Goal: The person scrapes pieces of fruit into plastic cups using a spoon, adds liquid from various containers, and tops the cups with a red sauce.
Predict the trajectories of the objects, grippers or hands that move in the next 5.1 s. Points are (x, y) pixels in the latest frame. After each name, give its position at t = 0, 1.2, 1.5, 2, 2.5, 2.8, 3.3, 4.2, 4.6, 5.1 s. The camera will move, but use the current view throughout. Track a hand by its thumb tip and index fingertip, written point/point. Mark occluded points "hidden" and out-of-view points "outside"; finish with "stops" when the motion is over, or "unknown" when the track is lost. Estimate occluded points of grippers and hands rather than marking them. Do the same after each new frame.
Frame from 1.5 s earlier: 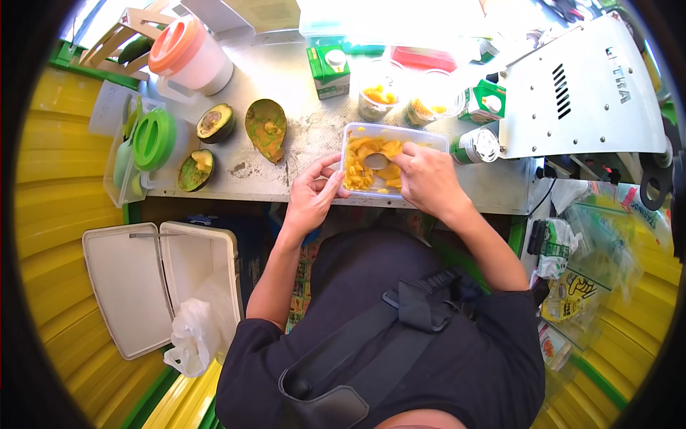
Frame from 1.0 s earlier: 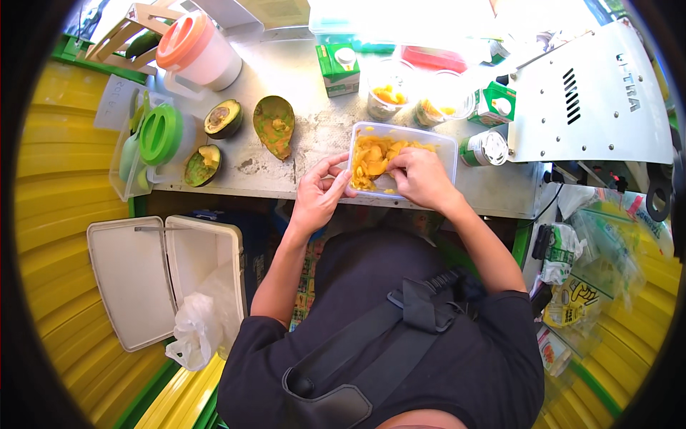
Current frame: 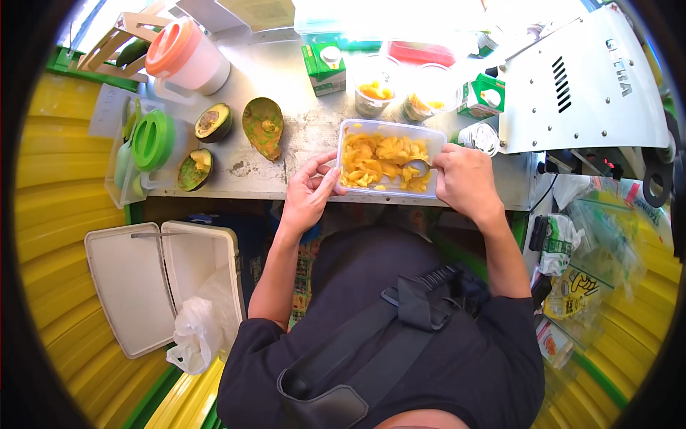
translucent rectangular tub lid: hidden hidden hidden hidden (329, 14) (329, 14) (323, 16) (308, 21) (400, 174) (399, 159)
metal spoon: (424, 166) (399, 172) (415, 171) (396, 174) (424, 173) (429, 175) (459, 100) (496, 110) (425, 147) (403, 124)
left hand: (337, 172)/(339, 154) (342, 176)/(340, 160) (338, 175)/(337, 161) (327, 168)/(327, 154) (307, 119)/(305, 107) (315, 108)/(313, 94) (314, 67)/(309, 55) (274, 11)/outside (365, 133)/(346, 114) (352, 160)/(338, 146)
right hand: (439, 171)/(437, 172) (419, 172)/(413, 169) (423, 172)/(419, 171) (412, 173)/(405, 171) (442, 177)/(436, 172) (445, 183)/(439, 177) (476, 125)/(472, 110) (505, 136)/(505, 124) (442, 162)/(441, 156) (429, 139)/(427, 129)

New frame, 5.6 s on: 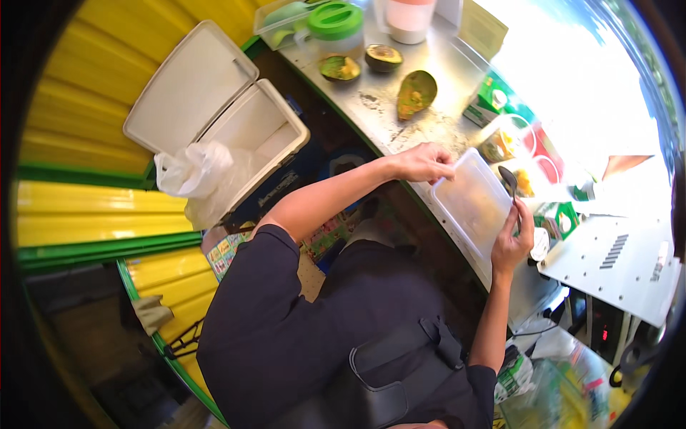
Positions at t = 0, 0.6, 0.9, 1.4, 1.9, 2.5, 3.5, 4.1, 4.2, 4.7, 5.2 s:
clear rectangular tub of chopped fruit: (474, 206) (259, 119) (260, 134) (281, 149) (268, 150) hidden hidden hidden hidden (271, 109) hidden
translucent rectangular tub lid: (475, 203) (258, 116) (261, 132) (283, 148) (270, 149) hidden hidden hidden hidden (271, 107) hidden
metal spoon: (512, 188) (385, 33) (306, 0) (574, 170) (546, 186) (543, 170) (541, 183) (540, 142) (535, 138) (532, 72) (312, 3)
left hand: (453, 175)/(445, 176) (233, 105)/(230, 104) (239, 126)/(236, 123) (271, 137)/(270, 136) (263, 136)/(262, 136) (390, 156)/(388, 159) (503, 213)/(507, 172) (499, 166)/(491, 122) (500, 165)/(495, 126) (456, 137)/(450, 105) (265, 52)/(264, 51)
right hand: (515, 209)/(517, 201) (406, 56)/(399, 44) (330, 9)/(324, 3) (586, 188)/(589, 193) (562, 196)/(560, 198) (554, 178)/(554, 180) (554, 195)/(551, 194) (547, 168)/(549, 168) (543, 162)/(545, 164) (563, 99)/(553, 84) outside

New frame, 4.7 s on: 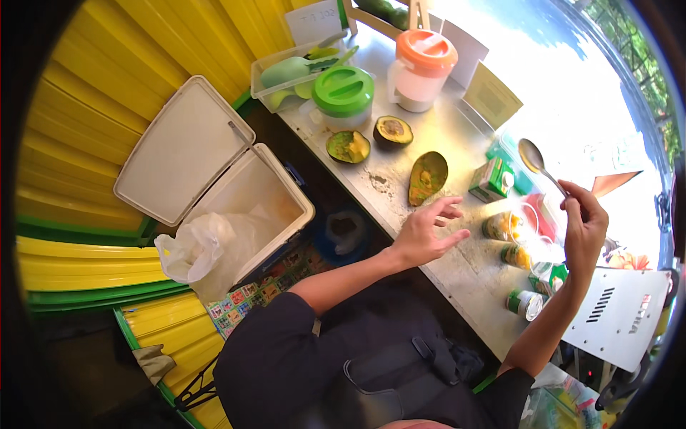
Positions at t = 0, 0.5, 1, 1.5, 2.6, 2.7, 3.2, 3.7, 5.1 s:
metal spoon: (544, 172) (312, 64) hidden hidden hidden hidden hidden hidden hidden
clear pitcher with green lid: (343, 100) (343, 100) (343, 98) (335, 100) (488, 198) (506, 213) (522, 226) (518, 223) (513, 210)
green plastic ladle: hidden hidden (318, 61) (327, 15) (568, 239) (566, 241) (565, 243) (564, 242) (561, 247)
left hand: (465, 233)/(461, 198) (263, 126)/(261, 122) (322, 101)/(321, 124) (299, 95)/(312, 111) (450, 128)/(446, 131) (479, 147)/(470, 161) (517, 170)/(494, 189) (519, 165)/(491, 184) (508, 155)/(494, 168)
right hand: (570, 201)/(563, 184) (321, 57)/(323, 58) (326, 58)/(330, 55) (360, 3)/(363, 4) (606, 253)/(594, 245) (602, 253)/(591, 245) (593, 248)/(580, 241) (591, 247)/(579, 240) (572, 254)/(569, 246)

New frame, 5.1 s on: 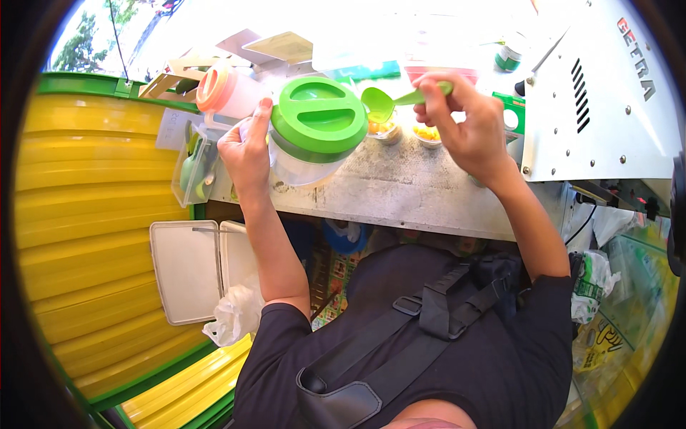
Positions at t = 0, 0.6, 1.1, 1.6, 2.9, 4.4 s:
clear pitcher with green lid: (313, 131) (315, 130) (311, 129) (306, 131) (356, 119) (350, 119)
green plastic ladle: (403, 101) (411, 89) (414, 88) (390, 122) (486, 92) (449, 143)
left hand: (264, 104)/(272, 122) (272, 99)/(272, 108) (260, 103)/(262, 132) (247, 109)/(257, 130) (304, 57)/(299, 99) (286, 75)/(289, 77)
right hand: (425, 91)/(420, 86) (453, 58)/(437, 66) (459, 55)/(442, 64) (419, 137)/(416, 124) (547, 69)/(522, 67) (464, 175)/(467, 163)

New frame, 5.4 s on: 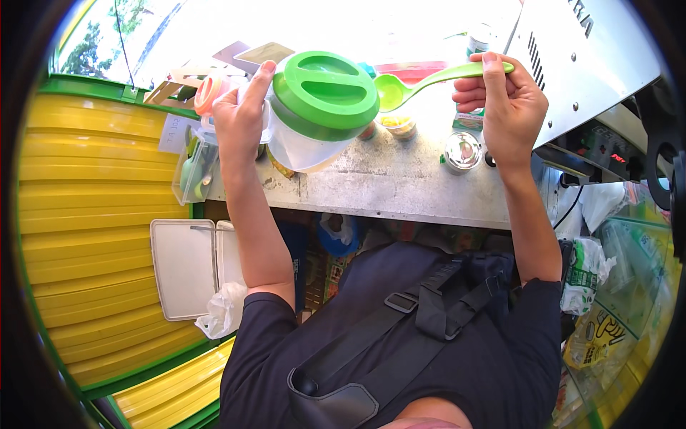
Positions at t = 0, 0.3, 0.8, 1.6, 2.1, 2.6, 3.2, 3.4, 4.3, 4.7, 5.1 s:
clear pitcher with green lid: (318, 110) (319, 111) (312, 111) (284, 125) (286, 127) (290, 127) (232, 141) (203, 158) (196, 176) stops
green plastic ladle: (431, 79) (431, 84) (419, 108) (419, 102) (372, 87) (372, 86) (349, 127) (358, 124) (360, 122) (352, 124) (360, 124)
white carton cap: hidden hidden hidden hidden hidden hidden (324, 90) (324, 90) (324, 90) (320, 74) (317, 60)
left hand: (270, 68)/(271, 97) (271, 67)/(275, 90) (241, 83)/(252, 82) (220, 107)/(231, 110) (235, 103)/(244, 115) (240, 101)/(248, 113) (174, 158)/(180, 151) (159, 179)/(165, 176) (188, 201)/(192, 204) (331, 96)/(335, 82) (333, 62)/(318, 57)
right hand: (489, 57)/(471, 59) (490, 58)/(471, 61) (448, 112)/(446, 103) (456, 115)/(455, 103) (418, 58)/(406, 62) (421, 59)/(409, 65) (383, 164)/(372, 152) (391, 164)/(384, 152) (382, 170)/(378, 160) (373, 173)/(369, 161) (379, 176)/(375, 163)

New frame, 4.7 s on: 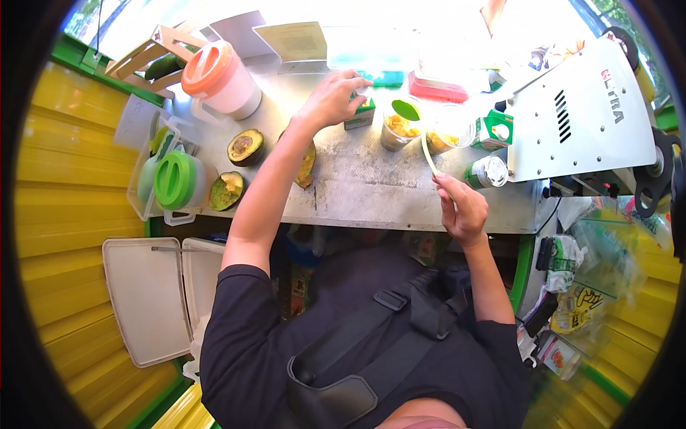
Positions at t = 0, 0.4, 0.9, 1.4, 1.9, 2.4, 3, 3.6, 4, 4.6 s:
green plastic ladle: (422, 137) (429, 139) (440, 137) (452, 105) (455, 109) (459, 110) (458, 111) (459, 114) (459, 113) (447, 129)
green milk carton: (361, 113) (361, 113) (357, 101) (365, 88) (379, 103) (383, 105) (382, 96) stops
white carton cap: (359, 72) (353, 56) hidden hidden hidden hidden hidden hidden hidden hidden
left hand: (367, 99)/(370, 84) (371, 62)/(351, 52) (360, 125)/(346, 82) (357, 109)/(368, 63) (372, 111)/(392, 71) (370, 110)/(398, 74) (368, 111)/(397, 72) (366, 110)/(395, 73) (369, 111)/(396, 75) (361, 107)/(390, 69)
right hand: (440, 189)/(442, 177) (443, 191)/(447, 179) (470, 168)/(468, 154) (511, 99)/(493, 98) (509, 102)/(492, 101) (510, 103)/(492, 102) (508, 102)/(491, 101) (510, 107)/(493, 105) (510, 107)/(492, 104) (476, 139)/(469, 128)

